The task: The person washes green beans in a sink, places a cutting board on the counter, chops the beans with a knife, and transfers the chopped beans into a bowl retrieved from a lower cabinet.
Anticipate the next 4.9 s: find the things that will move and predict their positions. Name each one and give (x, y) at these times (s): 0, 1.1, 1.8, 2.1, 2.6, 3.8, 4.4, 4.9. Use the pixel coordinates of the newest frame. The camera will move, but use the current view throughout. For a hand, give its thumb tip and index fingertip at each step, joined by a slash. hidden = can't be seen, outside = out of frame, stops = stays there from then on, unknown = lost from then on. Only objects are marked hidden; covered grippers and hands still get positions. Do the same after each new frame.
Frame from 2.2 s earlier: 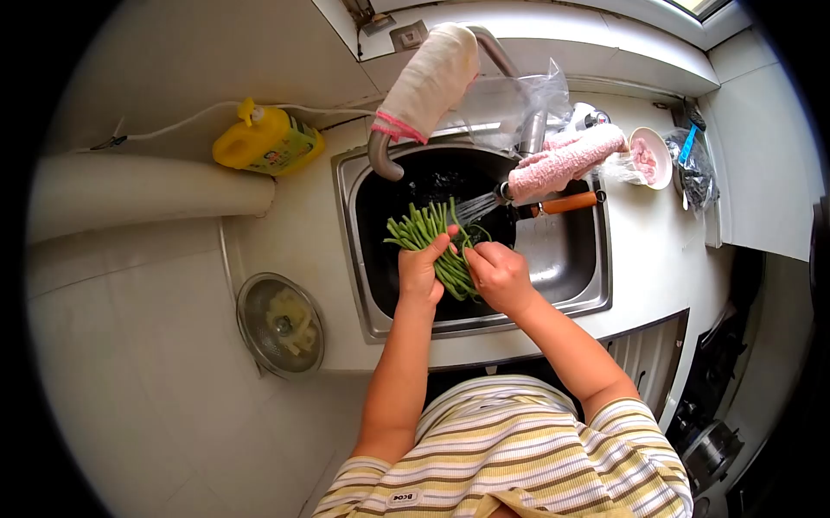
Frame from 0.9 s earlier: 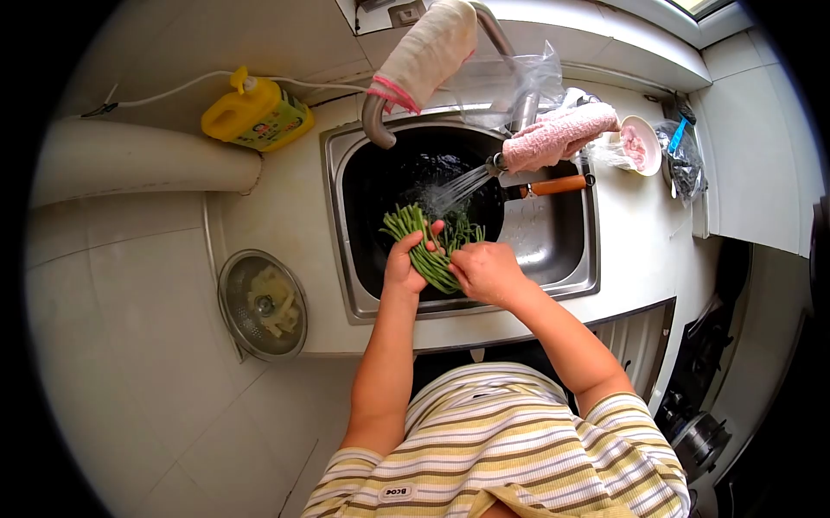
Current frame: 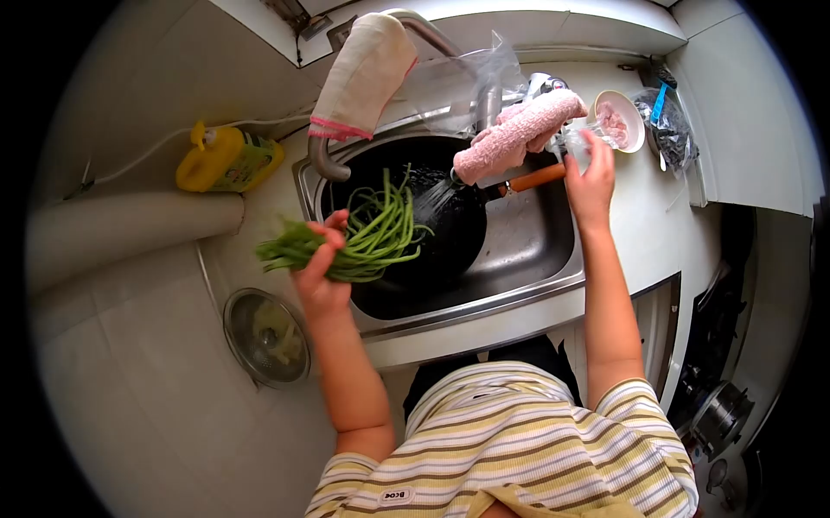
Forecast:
bunch of long green beans: (353, 246) (400, 218) (396, 219) (403, 226) (413, 227) (413, 228) (411, 222) (418, 230)
left hand: (328, 247)/(319, 227) (427, 214)/(416, 205) (396, 205)/(407, 201) (390, 206)/(416, 199) (392, 215)/(400, 212) (413, 212)/(416, 207) (405, 206)/(413, 209) (409, 207)/(411, 216)
right hand: (572, 155)/(585, 132) (584, 152)/(582, 153) (402, 201)/(420, 195) (401, 205)/(419, 194) (418, 206)/(421, 204) (411, 201)/(415, 209) (413, 201)/(422, 201) (418, 217)/(419, 213)

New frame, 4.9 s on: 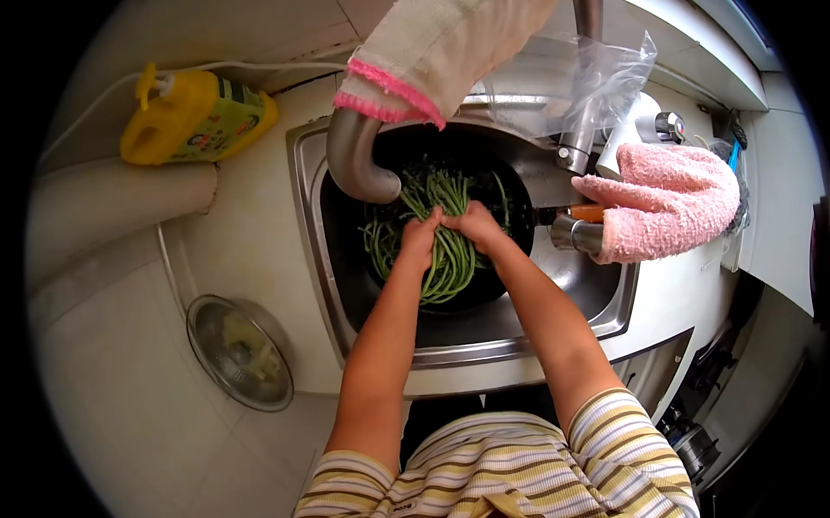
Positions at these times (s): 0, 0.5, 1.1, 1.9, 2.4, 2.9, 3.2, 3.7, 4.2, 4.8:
left hand: (433, 206)/(430, 214) (412, 211)/(438, 208) (427, 211)/(414, 214) (416, 202)/(428, 201) (423, 190)/(425, 185) (423, 187)/(425, 183) (416, 185)/(420, 179) (429, 192)/(428, 187) (423, 188)/(421, 184) (416, 179)/(420, 177)
right hand: (442, 221)/(443, 215) (422, 207)/(447, 193) (436, 201)/(439, 207) (452, 202)/(441, 204) (449, 187)/(448, 183) (432, 189)/(433, 184) (439, 184)/(439, 180) (442, 191)/(438, 188) (434, 180)/(435, 177) (435, 201)/(439, 195)

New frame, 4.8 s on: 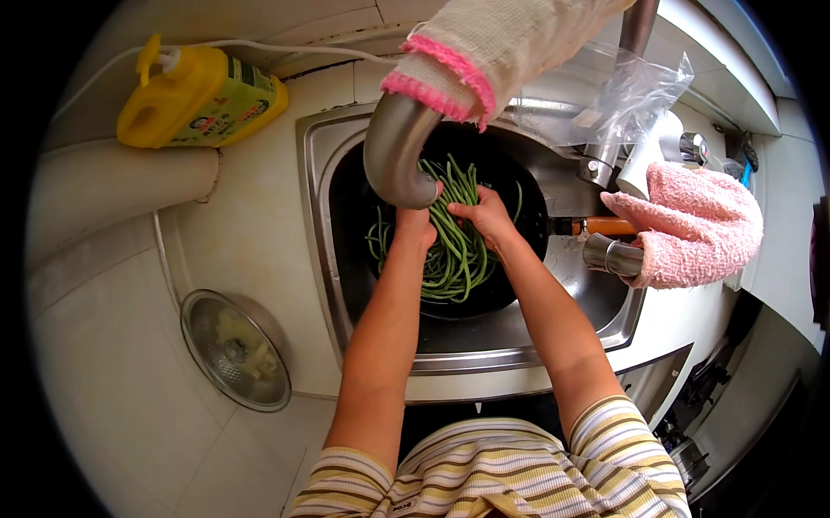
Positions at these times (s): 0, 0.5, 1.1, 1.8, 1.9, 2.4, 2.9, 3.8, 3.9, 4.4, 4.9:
bunch of long green beans: (449, 233) (450, 234) (451, 235) (453, 225) (453, 227) (446, 229) (520, 450) (441, 234) (439, 218) (432, 226) (442, 235)
left hand: (430, 179)/(433, 177) (429, 182)/(430, 179) (446, 196)/(446, 193) (443, 209)/(461, 184) (457, 215)/(470, 187) (462, 205)/(466, 195) outside/(355, 514) (416, 228)/(405, 228) (425, 223)/(413, 227) (430, 204)/(431, 206) (438, 219)/(438, 222)
right hand: (449, 204)/(453, 198) (451, 208)/(452, 199) (460, 199)/(462, 201) (463, 217)/(458, 211) (461, 218)/(459, 217) (456, 229)/(470, 207) (520, 322)/(562, 246) (470, 214)/(498, 195) (467, 210)/(473, 198) (417, 237)/(427, 206) (460, 199)/(469, 193)

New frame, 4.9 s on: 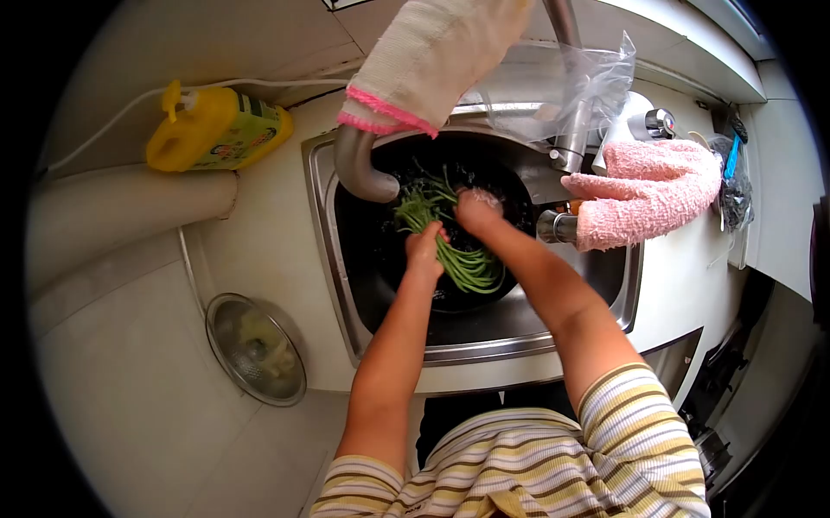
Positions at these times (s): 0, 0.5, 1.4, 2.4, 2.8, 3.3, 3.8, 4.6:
bunch of long green beans: (440, 236) (441, 233) (433, 230) (424, 230) (434, 237) (417, 278) (384, 325) (398, 284)
left hand: (435, 222)/(436, 225) (419, 211)/(427, 207) (422, 215)/(431, 211) (416, 214)/(420, 219) (402, 211)/(402, 213) (399, 263)/(387, 253) (325, 318)/(331, 318) (365, 251)/(350, 235)
right hand: (454, 202)/(463, 196) (420, 222)/(430, 200) (436, 211)/(446, 198) (429, 259)/(437, 230) (485, 216)/(500, 210) (466, 225)/(464, 208) (413, 343)/(401, 293) (477, 344)/(438, 246)

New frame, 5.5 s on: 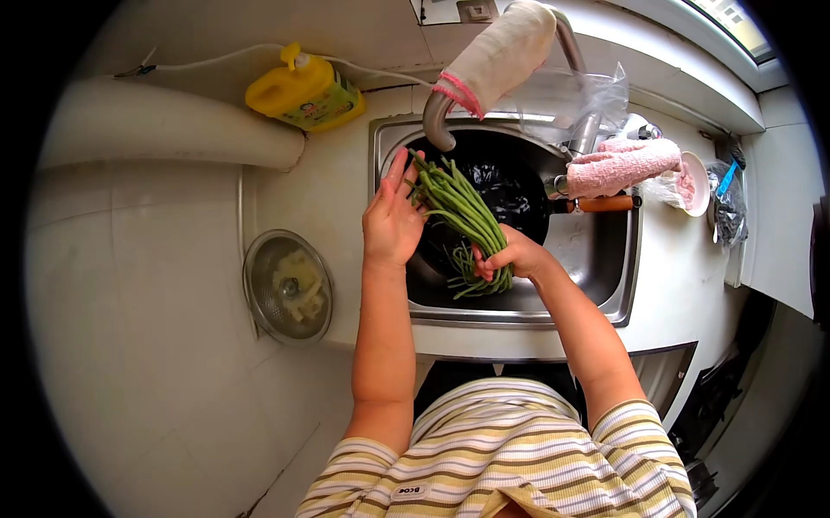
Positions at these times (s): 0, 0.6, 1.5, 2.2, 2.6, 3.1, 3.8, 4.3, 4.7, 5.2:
bunch of long green beans: (467, 220) (463, 214) (443, 215) (449, 220) (456, 231) (477, 242) (478, 241) (469, 208) (466, 216) (462, 212)
left hand: (379, 177)/(399, 151) (420, 233)/(465, 234) (420, 197)/(419, 197) (449, 199)/(445, 199) (456, 204)/(451, 204) (466, 223)/(457, 230) (446, 240)/(471, 238) (480, 233)/(474, 240) (478, 235)/(460, 231) (438, 202)/(473, 199)
right hand: (487, 267)/(480, 257) (463, 238)/(459, 236) (490, 247)/(486, 270) (468, 271)/(450, 251) (464, 273)/(471, 267) (488, 268)/(491, 266) (467, 285)/(477, 270) (477, 263)/(476, 239) (500, 233)/(517, 211) (446, 210)/(477, 201)

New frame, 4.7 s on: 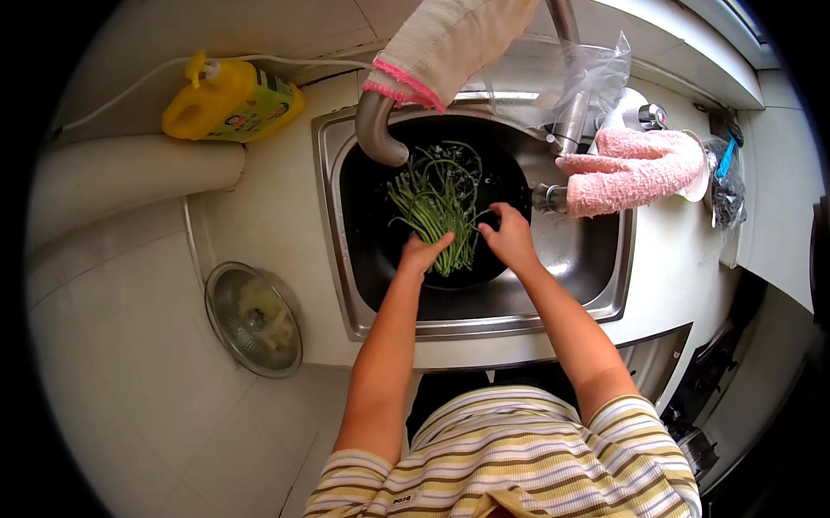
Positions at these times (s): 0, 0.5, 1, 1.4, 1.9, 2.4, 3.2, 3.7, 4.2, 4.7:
left hand: (452, 234)/(431, 228) (401, 202)/(442, 194) (425, 208)/(412, 219) (426, 215)/(417, 224) (421, 214)/(410, 218) (404, 196)/(429, 200) (400, 207)/(409, 216) (425, 214)/(409, 211) (427, 197)/(429, 206) (419, 210)/(419, 206)
right hand: (476, 232)/(493, 203) (412, 211)/(446, 194) (463, 182)/(475, 190) (465, 198)/(479, 190) (468, 194)/(481, 185) (446, 190)/(464, 191) (476, 181)/(487, 171) (474, 194)/(495, 170) (435, 196)/(447, 192) (464, 187)/(482, 180)

